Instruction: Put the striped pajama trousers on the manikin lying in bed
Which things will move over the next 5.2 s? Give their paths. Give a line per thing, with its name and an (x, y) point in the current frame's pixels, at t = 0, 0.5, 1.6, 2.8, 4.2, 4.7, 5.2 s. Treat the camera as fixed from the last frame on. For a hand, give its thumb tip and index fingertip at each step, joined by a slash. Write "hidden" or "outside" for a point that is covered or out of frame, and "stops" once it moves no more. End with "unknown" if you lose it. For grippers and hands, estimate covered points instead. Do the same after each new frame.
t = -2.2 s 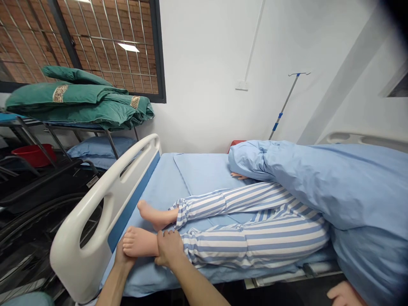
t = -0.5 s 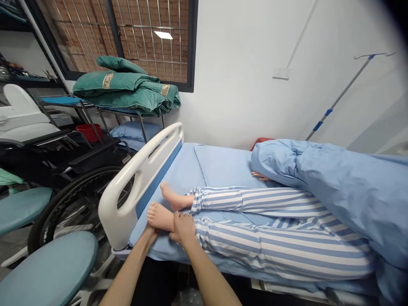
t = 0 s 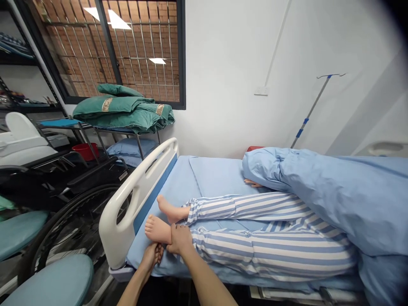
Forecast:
right hand: (169, 250)/(173, 229) (196, 223)/(195, 220) (192, 201)/(192, 203) (212, 187)/(211, 195) (248, 184)/(246, 190) (259, 185)/(257, 192) (268, 187)/(267, 193)

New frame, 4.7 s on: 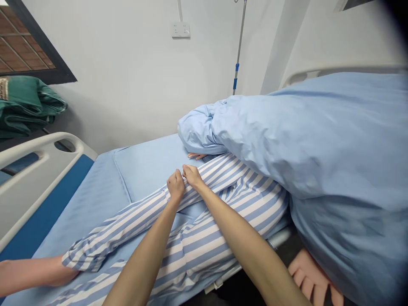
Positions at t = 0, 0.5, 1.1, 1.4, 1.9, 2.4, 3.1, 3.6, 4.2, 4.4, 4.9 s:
right hand: (184, 164)/(184, 174) (197, 161)/(198, 170) (206, 154)/(206, 162) (208, 153)/(208, 160) (206, 157)/(206, 164) (182, 170)/(186, 177) (88, 218)/(90, 229) (108, 210)/(111, 221) (140, 194)/(143, 203) (146, 186)/(149, 196) (168, 175)/(168, 184)

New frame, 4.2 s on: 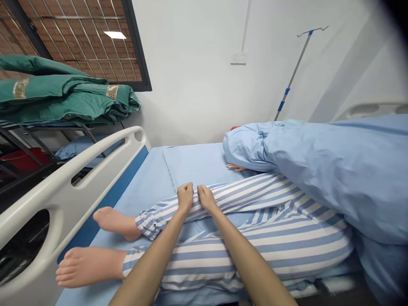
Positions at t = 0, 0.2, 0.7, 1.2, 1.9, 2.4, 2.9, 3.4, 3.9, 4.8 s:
left hand: (189, 186)/(191, 195) (198, 189)/(198, 197) (218, 180)/(218, 188) (229, 177)/(229, 185) (246, 174)/(246, 181) (247, 175)/(249, 182) (191, 184)/(191, 192) (161, 202)/(162, 207) (157, 208)/(159, 207) (159, 199)/(163, 203)
right hand: (199, 188)/(199, 196) (206, 183)/(205, 192) (223, 178)/(220, 186) (242, 175)/(240, 183) (252, 172)/(249, 179) (258, 166)/(252, 173) (254, 170)/(251, 176) (242, 173)/(241, 178) (154, 201)/(157, 209) (160, 196)/(159, 205)

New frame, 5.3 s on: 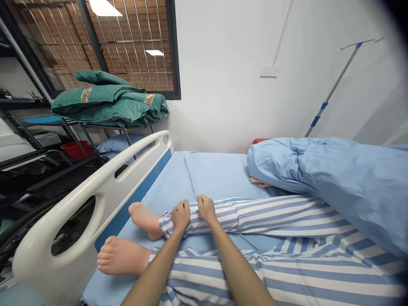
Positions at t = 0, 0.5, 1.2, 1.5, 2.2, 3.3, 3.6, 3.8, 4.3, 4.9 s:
left hand: (186, 202)/(188, 208) (201, 192)/(204, 198) (203, 197)/(206, 203) (209, 188)/(210, 194) (217, 194)/(218, 202) (240, 194)/(241, 200) (241, 194)/(242, 202) (246, 184)/(247, 189) (256, 190)/(257, 197) (259, 191)/(260, 198)
right hand: (201, 196)/(199, 206) (208, 193)/(206, 202) (217, 193)/(216, 203) (221, 192)/(220, 202) (232, 182)/(233, 192) (244, 185)/(247, 193) (257, 187)/(258, 196) (260, 185)/(259, 194) (260, 185)/(256, 192) (279, 185)/(275, 193)

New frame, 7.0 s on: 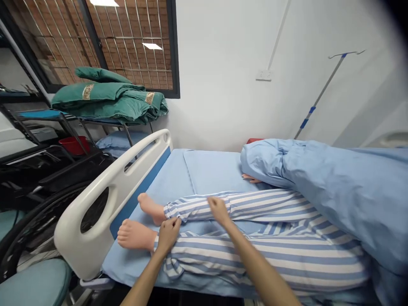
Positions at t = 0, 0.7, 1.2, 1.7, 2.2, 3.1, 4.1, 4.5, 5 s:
left hand: (180, 217)/(177, 228) (173, 191)/(172, 199) (182, 196)/(182, 201) (187, 190)/(187, 197) (198, 190)/(199, 195) (212, 181)/(213, 188) (219, 188)/(218, 194) (236, 184)/(239, 189) (237, 185)/(238, 193)
right hand: (211, 196)/(213, 205) (177, 198)/(175, 206) (186, 191)/(184, 199) (196, 189)/(194, 197) (202, 187)/(198, 194) (218, 183)/(215, 191) (233, 183)/(234, 190) (240, 180)/(239, 187) (251, 176)/(251, 184)

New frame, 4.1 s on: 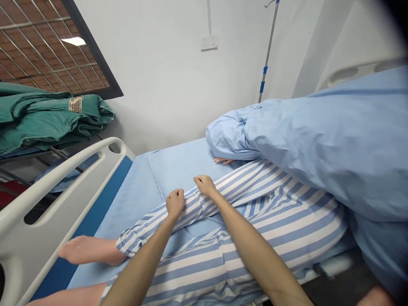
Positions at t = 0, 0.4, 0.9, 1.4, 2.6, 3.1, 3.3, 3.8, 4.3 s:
left hand: (181, 191)/(181, 199) (200, 178)/(204, 182) (201, 180)/(204, 188) (209, 164)/(211, 171) (219, 160)/(221, 166) (227, 167)/(231, 174) (226, 168)/(229, 175) (177, 208)/(173, 220) (129, 259)/(123, 278)
right hand: (195, 178)/(199, 187) (201, 173)/(203, 181) (211, 164)/(215, 173) (217, 165)/(218, 173) (230, 159)/(227, 167) (231, 158)/(229, 164) (242, 151)/(240, 158) (241, 158)/(241, 163) (194, 184)/(195, 196)

